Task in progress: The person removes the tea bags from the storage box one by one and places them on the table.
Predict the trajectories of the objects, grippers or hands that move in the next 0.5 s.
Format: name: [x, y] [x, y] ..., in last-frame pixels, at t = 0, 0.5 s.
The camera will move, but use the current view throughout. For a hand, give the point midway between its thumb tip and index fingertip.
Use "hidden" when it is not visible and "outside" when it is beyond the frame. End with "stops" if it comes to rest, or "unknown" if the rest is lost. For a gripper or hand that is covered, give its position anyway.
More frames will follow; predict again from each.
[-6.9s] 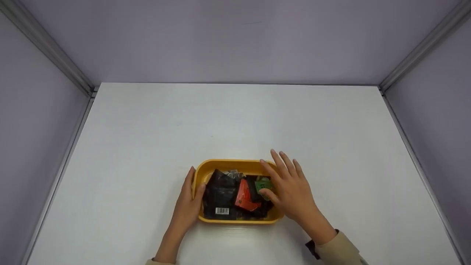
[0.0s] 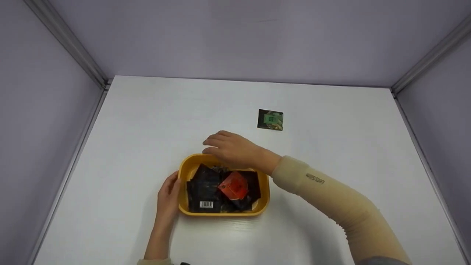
right hand: [209, 154] [199, 187]

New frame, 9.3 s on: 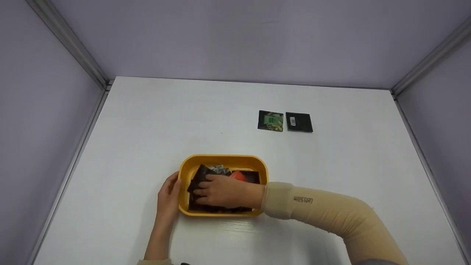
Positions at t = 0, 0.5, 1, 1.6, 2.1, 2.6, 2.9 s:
black tea bag with barcode: [201, 198] [203, 198] [210, 196] [226, 188] [250, 174] [280, 152] [292, 142]
right hand: [204, 201] [207, 203] [207, 203] [222, 196] [251, 177] [280, 153] [294, 143]

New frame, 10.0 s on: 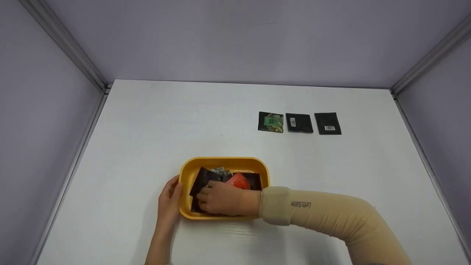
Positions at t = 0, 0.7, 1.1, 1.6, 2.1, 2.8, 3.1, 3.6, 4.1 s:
orange-label tea bag: [202, 202] [204, 197] [214, 196] [228, 196] [254, 187] [296, 159] [312, 151] [330, 141] [350, 133]
right hand: [209, 206] [205, 205] [207, 206] [227, 207] [256, 192] [298, 162] [314, 152] [337, 140] [351, 131]

